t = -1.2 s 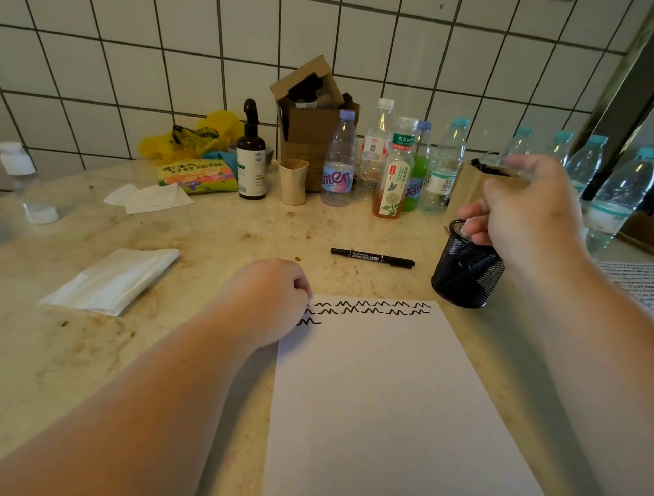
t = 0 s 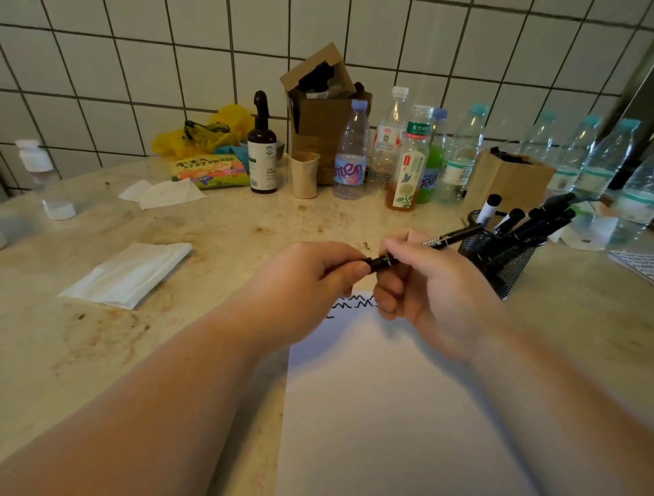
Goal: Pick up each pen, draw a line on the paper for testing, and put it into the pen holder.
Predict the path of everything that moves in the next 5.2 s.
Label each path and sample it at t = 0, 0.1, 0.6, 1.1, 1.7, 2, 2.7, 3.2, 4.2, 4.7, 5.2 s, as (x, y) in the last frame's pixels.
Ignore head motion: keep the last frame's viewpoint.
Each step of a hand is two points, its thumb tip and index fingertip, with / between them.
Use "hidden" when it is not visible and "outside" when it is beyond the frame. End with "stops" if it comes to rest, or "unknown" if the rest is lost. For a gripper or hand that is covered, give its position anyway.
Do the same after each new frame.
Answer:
black marker pen: (417, 250) (420, 260) (423, 266) (398, 289) (398, 287) (402, 288) (408, 285) (419, 274) (405, 260) (434, 233) (565, 183)
black marker cap: (366, 266) (368, 271) (333, 244) (324, 264) (325, 265) (324, 265) (323, 263) (329, 266) (354, 271) (386, 240) (506, 211)
left hand: (364, 261)/(368, 281) (370, 267)/(369, 286) (332, 239)/(325, 271) (327, 266)/(317, 289) (326, 266)/(316, 291) (326, 266)/(317, 291) (325, 263)/(317, 291) (329, 266)/(322, 283) (352, 267)/(360, 283) (330, 261)/(338, 261) (330, 268)/(331, 285)
right hand: (377, 240)/(384, 257) (390, 230)/(388, 261) (396, 249)/(389, 271) (365, 290)/(362, 302) (368, 288)/(366, 302) (373, 289)/(363, 294) (385, 289)/(381, 302) (390, 268)/(389, 289) (401, 248)/(390, 256) (427, 219)/(416, 228) (573, 158)/(540, 181)

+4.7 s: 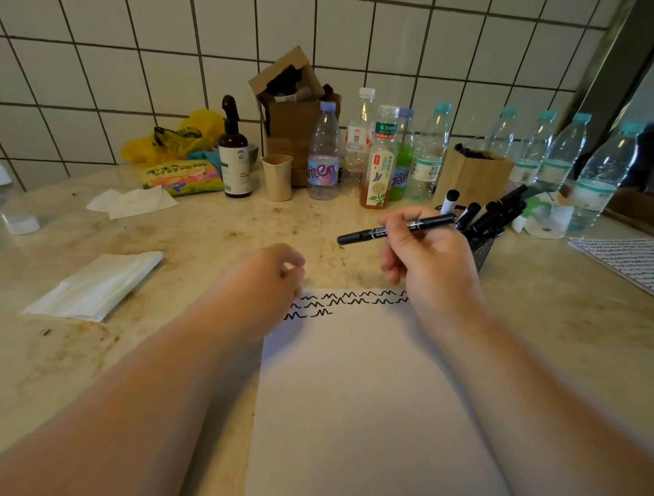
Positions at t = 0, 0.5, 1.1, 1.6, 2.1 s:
black marker pen: (396, 229) (513, 175) (470, 207) hidden hidden
black marker cap: (350, 238) (461, 205) hidden hidden hidden
black mesh pen holder: (478, 248) (478, 248) (478, 248) (478, 248) (435, 235)
left hand: (301, 262)/(309, 260) (302, 268)/(304, 284) (303, 257)/(302, 283) stops
right hand: (387, 216)/(378, 225) (516, 154)/(489, 175) (479, 164)/(473, 177) (534, 201)/(541, 176) (402, 253)/(430, 217)

